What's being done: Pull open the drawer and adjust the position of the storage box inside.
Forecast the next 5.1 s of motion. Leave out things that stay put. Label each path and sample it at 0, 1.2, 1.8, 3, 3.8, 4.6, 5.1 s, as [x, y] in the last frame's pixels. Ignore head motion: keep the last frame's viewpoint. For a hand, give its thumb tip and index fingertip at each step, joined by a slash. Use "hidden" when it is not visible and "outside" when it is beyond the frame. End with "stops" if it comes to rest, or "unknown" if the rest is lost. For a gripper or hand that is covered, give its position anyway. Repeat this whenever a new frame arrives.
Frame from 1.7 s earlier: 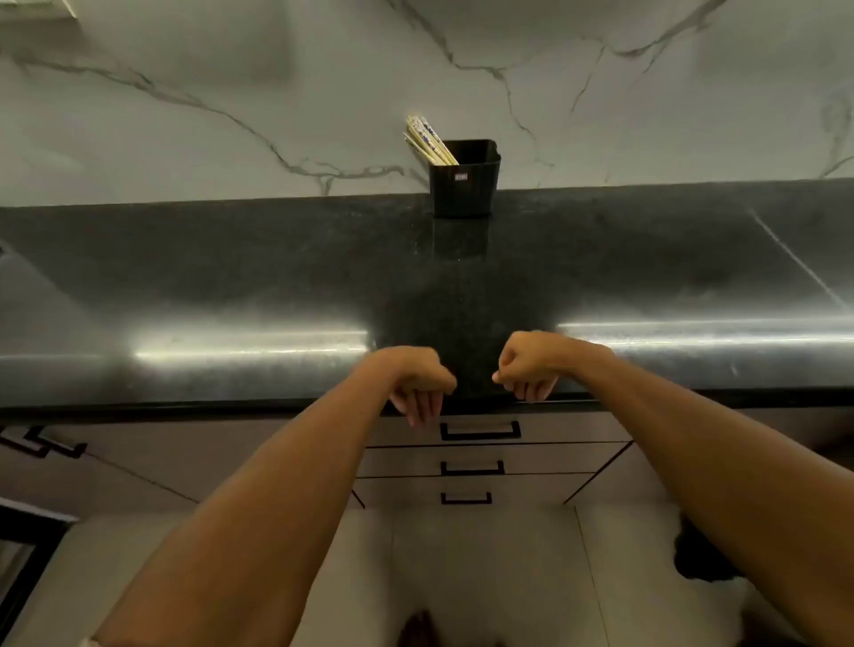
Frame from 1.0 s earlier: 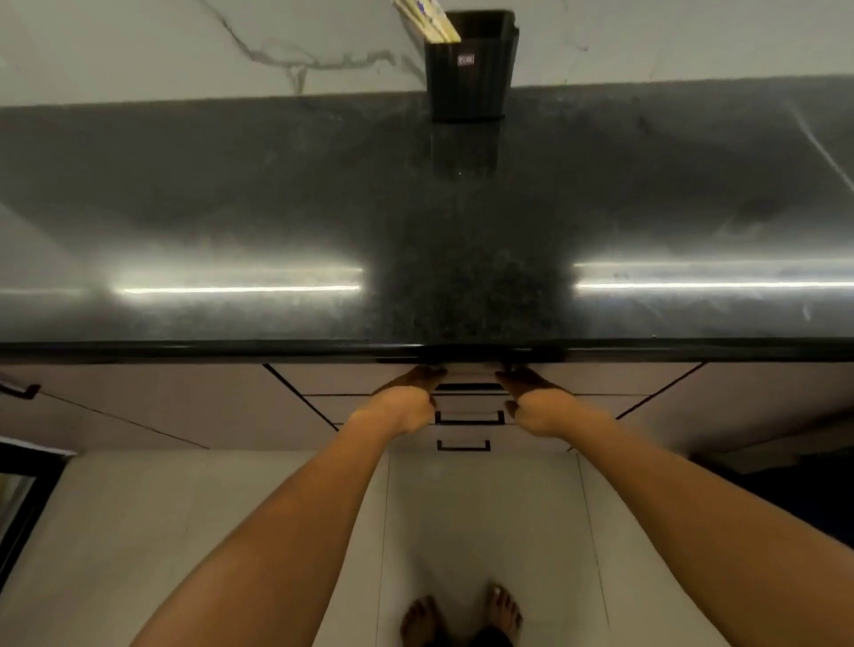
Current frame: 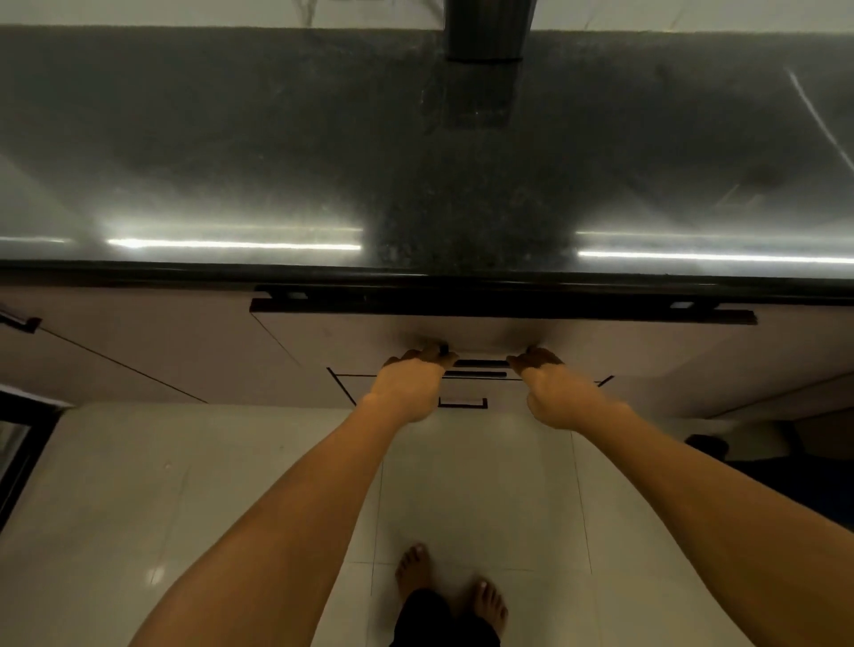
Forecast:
wide drawer with black handle: [483, 334] [495, 500] [504, 507] stops
white slotted storage box with green trim: hidden [395, 433] [398, 451] [447, 470] [447, 466] [446, 438] [446, 438]
white slotted storage box: hidden [586, 446] [586, 465] [532, 471] [528, 470] [523, 442] [523, 442]
left hand: [423, 384]/[454, 347] [412, 646]/[464, 587] [379, 432]/[380, 409] [420, 516]/[414, 484] [420, 509]/[423, 486] [426, 493]/[399, 467] [421, 325]/[407, 316]
right hand: [531, 387]/[512, 350] outside/[529, 595] [617, 477]/[604, 462] [586, 527]/[570, 515] [569, 528]/[561, 512] [563, 508]/[580, 485] [569, 358]/[593, 335]

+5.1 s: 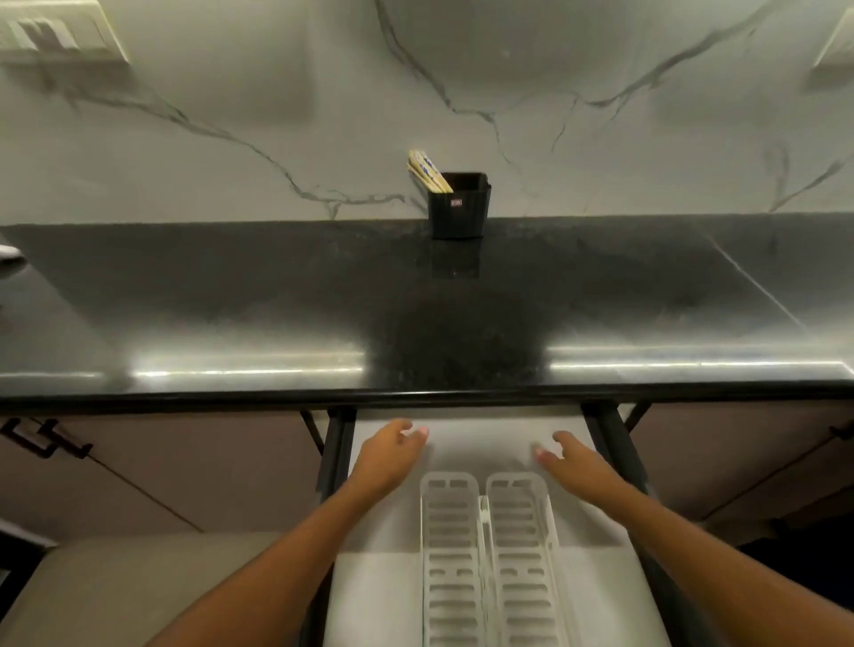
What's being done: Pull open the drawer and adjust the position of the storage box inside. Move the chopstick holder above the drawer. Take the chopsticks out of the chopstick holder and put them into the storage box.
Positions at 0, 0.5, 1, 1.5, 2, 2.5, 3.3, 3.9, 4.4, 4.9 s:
black chopstick holder: [459, 207] [459, 207] [459, 207] [459, 207] [465, 199] [480, 244] [487, 316] [489, 298] stops
left hand: [424, 429]/[412, 424] [426, 218]/[427, 235] [425, 167]/[415, 177] [426, 163]/[423, 181] [426, 164]/[436, 173] [424, 219]/[441, 225] [424, 308]/[434, 305] [417, 291]/[423, 295] [393, 261]/[434, 273] [400, 255]/[430, 269]
right hand: [534, 449]/[552, 431] [529, 219]/[526, 237] [528, 162]/[525, 173] [498, 164]/[494, 175] [505, 160]/[493, 173] [538, 199]/[518, 213] [541, 300]/[527, 309] [527, 299]/[544, 275] [432, 308]/[437, 294] [434, 300]/[440, 290]

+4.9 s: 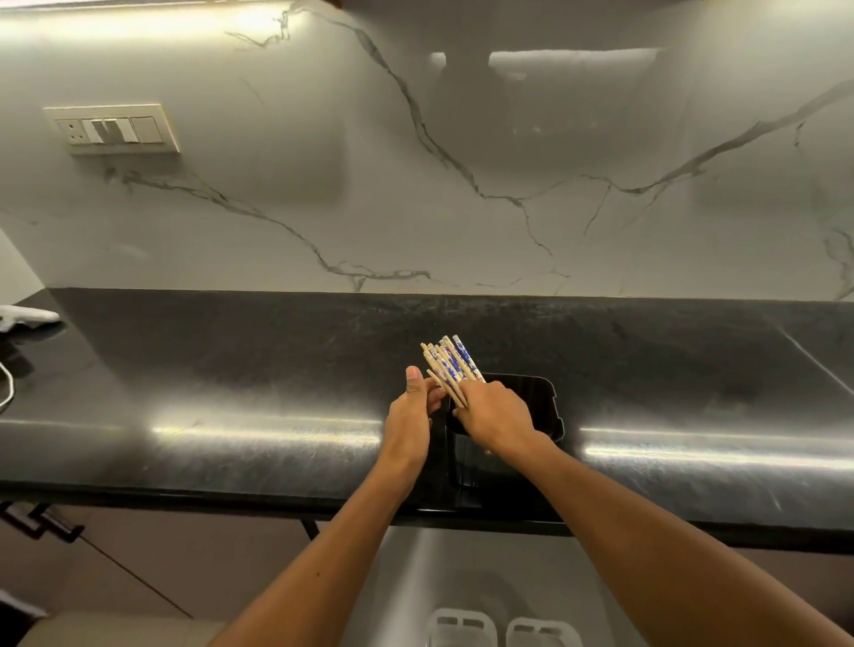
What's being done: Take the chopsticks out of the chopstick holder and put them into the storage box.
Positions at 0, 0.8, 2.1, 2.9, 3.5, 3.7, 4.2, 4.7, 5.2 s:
bunch of blue-patterned wooden chopsticks: [470, 390] [527, 316] [508, 447] [475, 394] [488, 400] [521, 416] [586, 427] [632, 409] [623, 419]
left hand: [413, 367]/[447, 375] [474, 367]/[476, 353] [512, 480]/[529, 490] [490, 416]/[507, 409] [495, 437]/[516, 440] [513, 452]/[532, 453] [581, 459]/[597, 467] [612, 444]/[620, 464] [599, 459]/[609, 463]
right hand: [451, 406]/[459, 393] [514, 279]/[512, 288] [605, 236]/[599, 245] [511, 453]/[504, 435] [520, 432]/[524, 443] [511, 380]/[510, 374] [562, 378]/[550, 386] [610, 376]/[602, 394] [599, 395]/[593, 411]

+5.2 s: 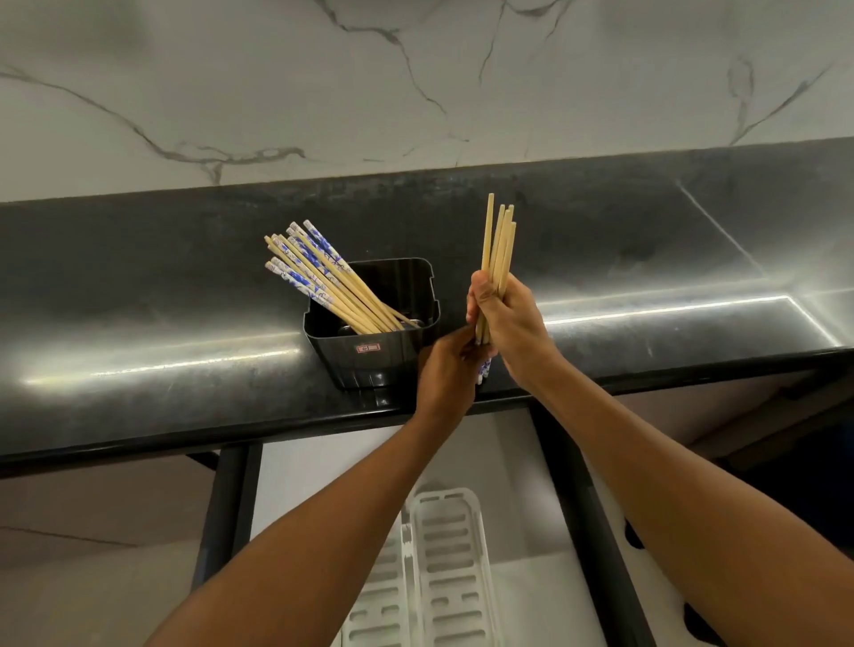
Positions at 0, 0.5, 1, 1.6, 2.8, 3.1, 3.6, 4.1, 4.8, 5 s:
bunch of blue-patterned wooden chopsticks: [492, 293] [504, 300] [462, 536] [458, 620] [436, 534] stops
bunch of blue-patterned wooden chopsticks: hidden hidden hidden hidden hidden hidden hidden [341, 277] [353, 273] [359, 269]
left hand: [482, 339]/[493, 341] [495, 364]/[497, 359] [475, 602]/[477, 612] outside [417, 592]/[437, 600] [376, 498]/[396, 498] [265, 315]/[280, 306] [297, 291]/[316, 284] [287, 296]/[312, 284] [275, 299]/[293, 282]
right hand: [474, 271]/[468, 290] [483, 293]/[476, 311] [439, 514]/[430, 520] [435, 595]/[429, 607] [443, 541]/[441, 566] [418, 472]/[416, 489] [350, 292]/[347, 294] [346, 302]/[355, 293] [352, 299]/[357, 288] [353, 288]/[359, 274]

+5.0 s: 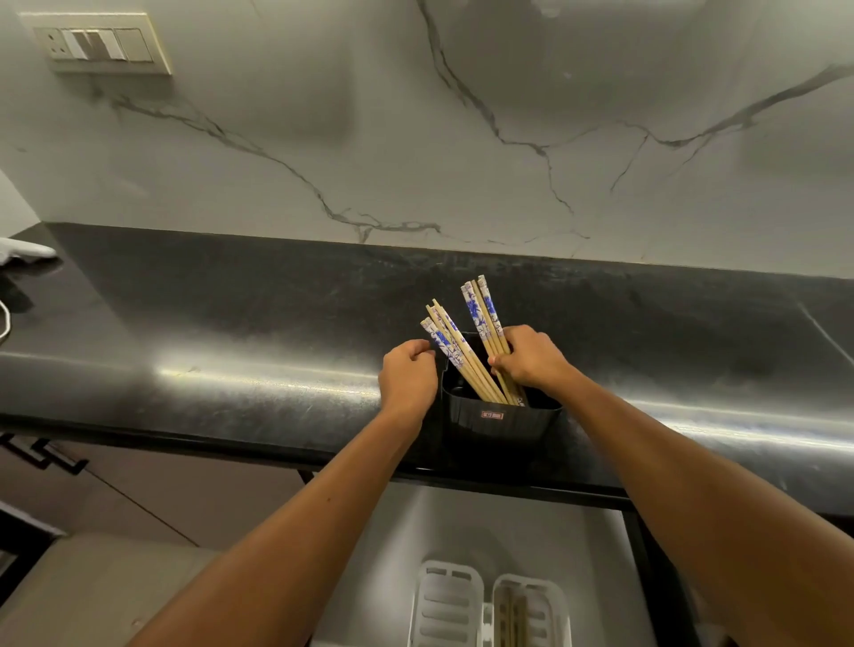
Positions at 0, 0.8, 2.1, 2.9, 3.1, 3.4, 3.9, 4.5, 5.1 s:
bunch of blue-patterned wooden chopsticks: [494, 340] [522, 276] [459, 365] [454, 349] [463, 351] [472, 355] [484, 360] [490, 371] [431, 333]
left hand: [424, 354]/[440, 342] [487, 315]/[498, 322] [480, 398]/[500, 411] [477, 378]/[496, 382] [484, 387]/[500, 387] [487, 400]/[502, 403] [495, 411]/[505, 415] [497, 423]/[504, 424] [463, 366]/[477, 364]
right hand: [487, 357]/[491, 344] [507, 265]/[507, 266] [552, 246]/[535, 253] [488, 371]/[487, 372] [478, 375]/[481, 379] [492, 324]/[496, 311] [494, 305]/[505, 290] [525, 277]/[521, 287] [529, 327]/[533, 329]

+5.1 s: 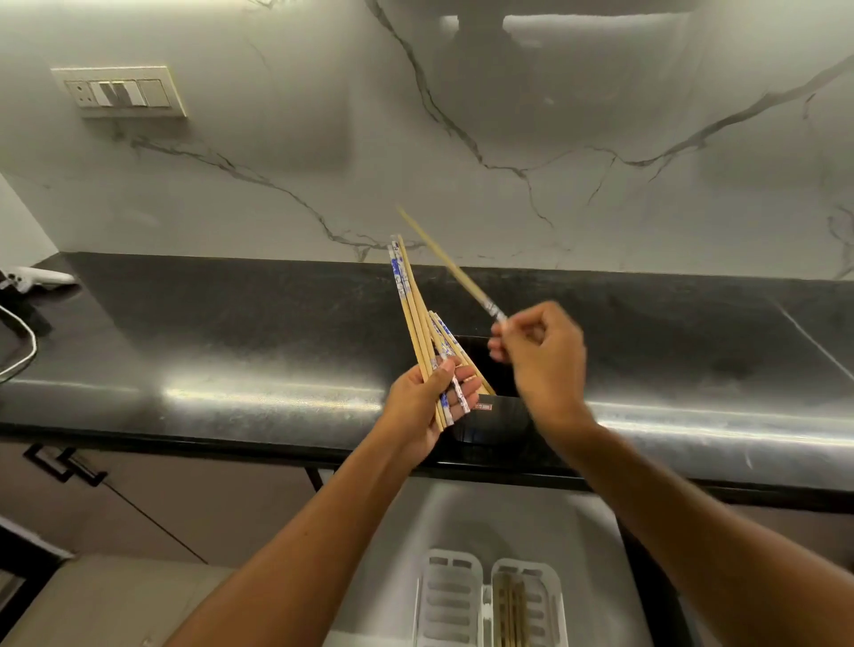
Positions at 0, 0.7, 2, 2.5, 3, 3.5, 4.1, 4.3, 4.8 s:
bunch of blue-patterned wooden chopsticks: [424, 334] [436, 347] [424, 361] [423, 335] [428, 342] [448, 354] [422, 351] [429, 337] [464, 353]
left hand: [453, 360]/[466, 359] [451, 387]/[462, 384] [443, 392]/[454, 389] [445, 366]/[454, 360] [443, 376]/[455, 371] [452, 388]/[461, 377] [433, 390]/[437, 379] [444, 379]/[451, 368] [466, 391]/[475, 375]
right hand: [506, 322]/[509, 324] [469, 388]/[470, 393] [530, 234]/[543, 233] [461, 397]/[457, 381] [452, 404]/[453, 409] [428, 313]/[412, 299] [480, 267]/[478, 266] [478, 349]/[477, 354] [464, 400]/[461, 388]

